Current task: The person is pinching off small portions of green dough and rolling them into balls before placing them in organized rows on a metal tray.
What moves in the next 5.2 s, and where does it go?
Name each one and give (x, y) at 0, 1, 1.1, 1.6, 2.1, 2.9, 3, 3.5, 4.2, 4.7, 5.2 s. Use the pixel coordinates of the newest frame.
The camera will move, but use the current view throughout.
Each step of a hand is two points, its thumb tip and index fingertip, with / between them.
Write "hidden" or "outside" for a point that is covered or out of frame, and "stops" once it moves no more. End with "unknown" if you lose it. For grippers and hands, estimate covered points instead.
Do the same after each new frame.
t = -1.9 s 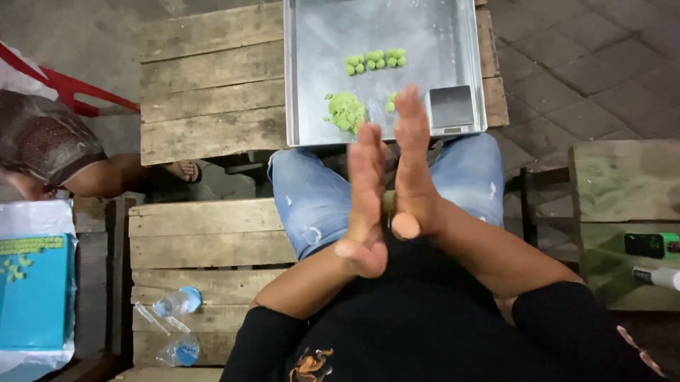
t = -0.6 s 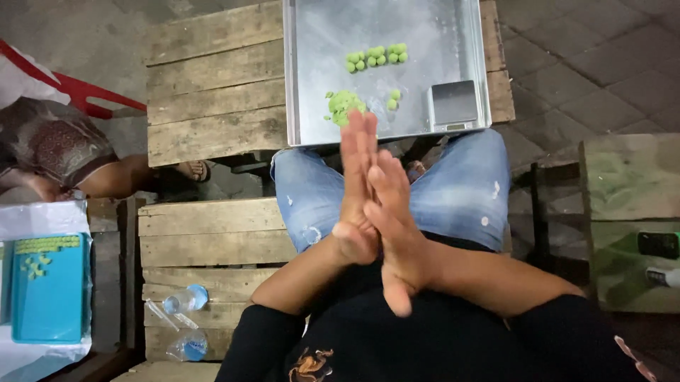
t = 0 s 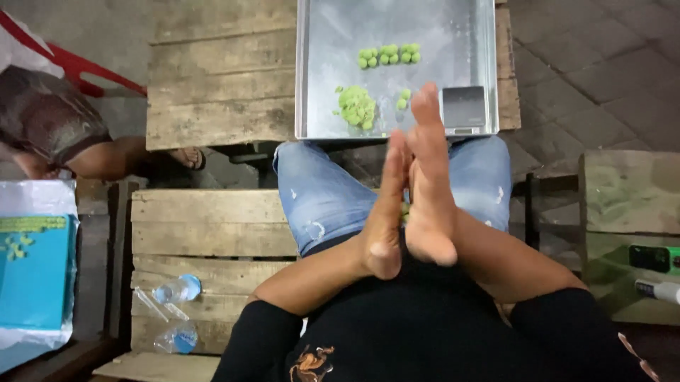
green dough ball: (405, 211) hidden hidden (414, 212) (408, 193) (402, 197) (401, 198) (398, 200) (397, 196) (396, 193) hidden
left hand: (376, 255)/(388, 143) (367, 235)/(367, 124) (362, 223)/(384, 124) (371, 245)/(389, 141) (344, 223)/(377, 118) (355, 187)/(386, 103) (360, 184)/(388, 109) (349, 207)/(378, 122) (345, 196)/(372, 127) (346, 212)/(370, 125) (351, 195)/(372, 117)
right hand: (409, 246)/(403, 121) (431, 291)/(411, 169) (425, 303)/(404, 183) (428, 260)/(425, 133) (421, 240)/(422, 108) (404, 231)/(420, 110) (407, 226)/(416, 105) (387, 246)/(391, 133) (387, 228)/(392, 119) (396, 217)/(405, 108) (393, 253)/(406, 142)

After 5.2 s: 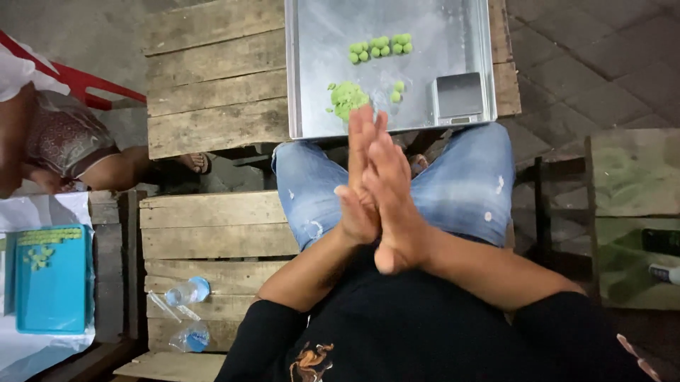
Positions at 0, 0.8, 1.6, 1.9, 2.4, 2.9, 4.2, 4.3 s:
left hand: (334, 195)/(355, 115) (325, 181)/(345, 125) (339, 156)/(392, 140) (325, 161)/(362, 126) (338, 162)/(375, 130) (333, 162)/(370, 128) (326, 157)/(358, 119) (354, 167)/(381, 135)
right hand: (378, 252)/(385, 139) (366, 265)/(343, 167) (351, 245)/(340, 159) (350, 250)/(344, 165) (359, 231)/(350, 145) (366, 198)/(368, 120) (358, 231)/(350, 152) (357, 234)/(346, 150)

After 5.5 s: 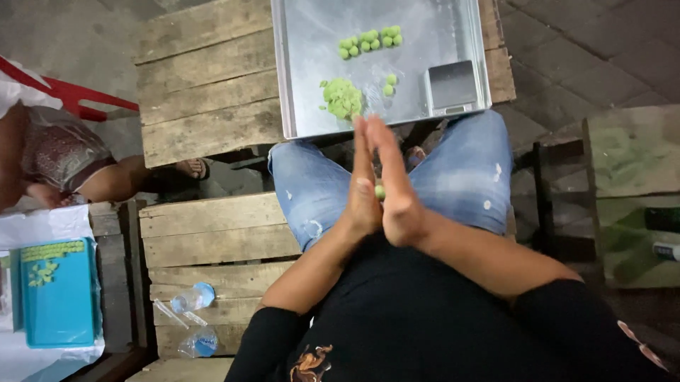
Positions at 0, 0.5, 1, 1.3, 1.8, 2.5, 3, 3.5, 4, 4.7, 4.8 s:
green dough ball: (379, 192) (390, 190) (382, 197) (377, 171) (372, 148) (401, 109) (405, 95) stops
small piece of green dough: hidden hidden hidden hidden hidden hidden hidden hidden (346, 94) (363, 109) (380, 97)
small clear plastic piece: (372, 93) (372, 93) (372, 93) (372, 93) (372, 93) (372, 93) (372, 93) (378, 110) hidden hidden hidden
left hand: (362, 189)/(359, 126) (369, 214)/(372, 134) (354, 215)/(352, 123) (363, 193)/(372, 133) (352, 133)/(376, 128) (385, 144)/(391, 141) (392, 153)/(398, 154) (359, 124)/(341, 101) (359, 113)/(339, 89) (354, 105)/(345, 100) (355, 99)/(345, 95)
right hand: (398, 207)/(372, 129) (430, 180)/(392, 102) (417, 188)/(386, 106) (403, 195)/(386, 107) (378, 119)/(384, 72) (395, 119)/(399, 103) (414, 101)/(416, 96) (372, 112)/(371, 102) (346, 102)/(341, 92) (361, 112)/(363, 103) (384, 105)/(382, 96)

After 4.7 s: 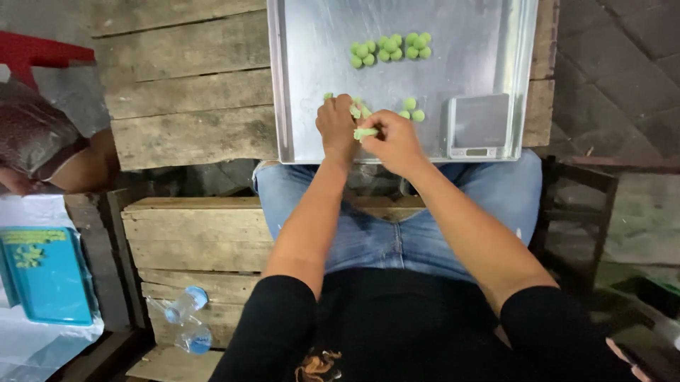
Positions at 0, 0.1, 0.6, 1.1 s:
small piece of green dough: (365, 133) (387, 124) (399, 154) (376, 154)
left hand: (355, 110)/(345, 105) (357, 107)/(345, 100) (401, 165)/(400, 135) (369, 151)/(372, 149)
right hand: (363, 137)/(366, 125) (391, 135)/(390, 122) (407, 156)/(405, 148) (378, 146)/(377, 145)

